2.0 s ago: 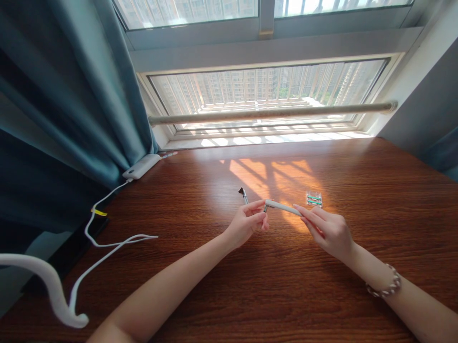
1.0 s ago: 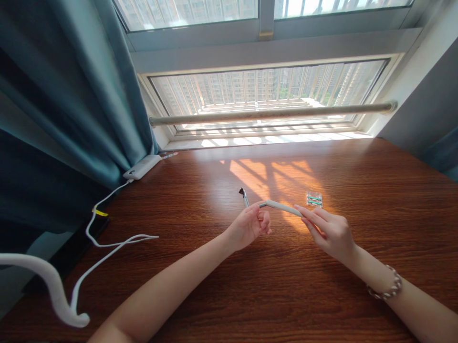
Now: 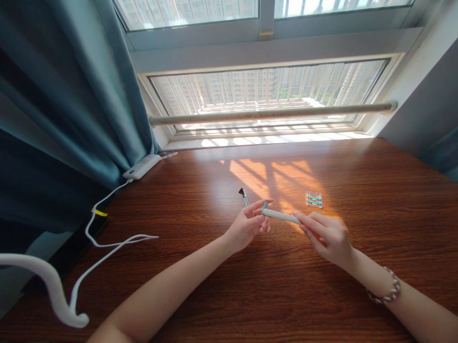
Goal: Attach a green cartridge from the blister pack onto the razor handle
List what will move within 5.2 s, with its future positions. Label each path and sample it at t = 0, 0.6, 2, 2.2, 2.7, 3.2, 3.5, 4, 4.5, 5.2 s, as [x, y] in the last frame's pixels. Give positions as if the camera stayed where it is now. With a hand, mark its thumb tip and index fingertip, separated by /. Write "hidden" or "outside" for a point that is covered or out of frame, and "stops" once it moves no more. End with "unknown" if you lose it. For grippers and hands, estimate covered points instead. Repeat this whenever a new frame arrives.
white toothbrush: [289, 218] [290, 216] [292, 206] [291, 209] [290, 213] [287, 218] [292, 209] [293, 210] [293, 209] [290, 218]
green razor cartridge: [264, 208] [265, 209] [266, 205] [267, 206] [268, 208] [260, 213] [264, 208] [264, 206] [257, 214] [263, 211]
left hand: [266, 217]/[272, 200] [268, 219]/[273, 200] [266, 212]/[268, 206] [267, 212]/[269, 205] [269, 215]/[270, 210] [262, 206]/[263, 205] [266, 215]/[267, 202] [265, 210]/[270, 200] [261, 208]/[264, 200] [272, 223]/[275, 203]

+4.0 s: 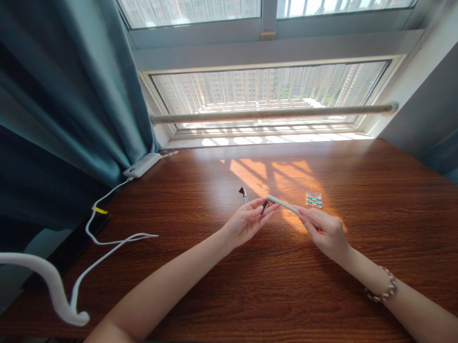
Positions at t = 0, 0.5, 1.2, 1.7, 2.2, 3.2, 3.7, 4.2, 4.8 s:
white toothbrush: [293, 210] [293, 209] [290, 218] [291, 216] [291, 212] [288, 236] [290, 231] [290, 224] [292, 212]
green razor cartridge: [264, 206] [257, 214] [263, 210] [265, 214] [267, 217] [278, 236] [284, 246] [284, 231] [266, 210]
left hand: [266, 209]/[270, 200] [262, 207]/[264, 200] [272, 223]/[275, 202] [273, 229]/[277, 208] [275, 233]/[279, 212] [286, 250]/[289, 255] [286, 240]/[290, 260] [288, 242]/[290, 230] [269, 216]/[269, 210]
right hand: [302, 219]/[295, 209] [303, 220]/[295, 209] [303, 226]/[292, 215] [304, 223]/[294, 212] [305, 221]/[296, 209] [284, 251]/[279, 247] [284, 251]/[283, 247] [284, 238]/[289, 243] [301, 218]/[297, 215]

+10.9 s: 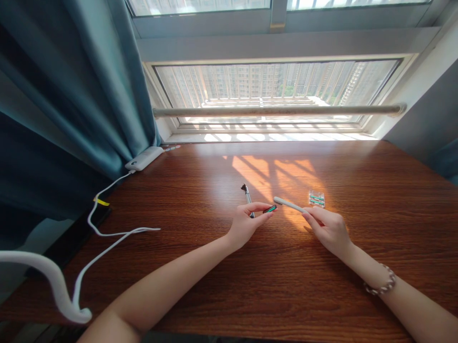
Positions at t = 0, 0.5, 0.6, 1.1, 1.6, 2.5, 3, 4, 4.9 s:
left hand: [271, 214]/[274, 209] [272, 215]/[273, 210] [272, 215]/[274, 210] [273, 215]/[274, 210] [273, 215]/[276, 210] [273, 215]/[276, 207] [273, 217]/[274, 203] [273, 220]/[270, 197] [275, 217]/[277, 211]

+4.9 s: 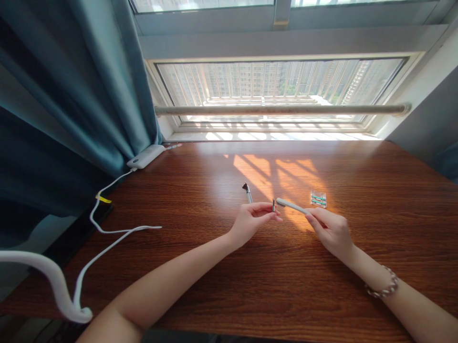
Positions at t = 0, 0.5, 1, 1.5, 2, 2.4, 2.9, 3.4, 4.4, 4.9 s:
left hand: [276, 216]/[278, 210] [277, 217]/[274, 194] [276, 216]/[273, 197] [279, 222]/[276, 202] [278, 222]/[277, 202] [275, 219]/[273, 197] [268, 206]/[269, 196] [267, 204]/[266, 196] [273, 211]/[275, 195] [275, 214]/[276, 207]

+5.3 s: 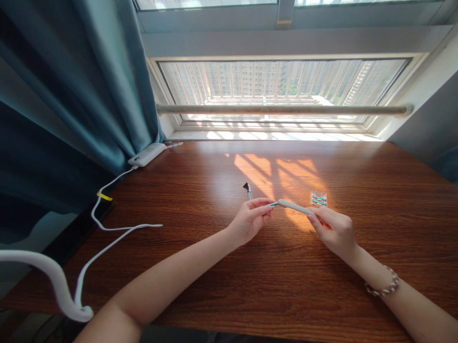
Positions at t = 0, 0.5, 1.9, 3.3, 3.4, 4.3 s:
white toothbrush: [303, 210] [300, 216] [302, 206] [319, 214] stops
green razor cartridge: [274, 204] [272, 206] [276, 206] [284, 220] [286, 222] [326, 189]
left hand: [273, 208]/[274, 203] [269, 205]/[270, 206] [276, 213]/[277, 208] [285, 224]/[285, 219] [286, 226]/[287, 222] [322, 208]/[319, 204]
right hand: [310, 217]/[305, 213] [307, 222]/[303, 216] [309, 211]/[304, 216] [289, 233]/[284, 211] [289, 232]/[283, 214] [326, 196]/[325, 184]

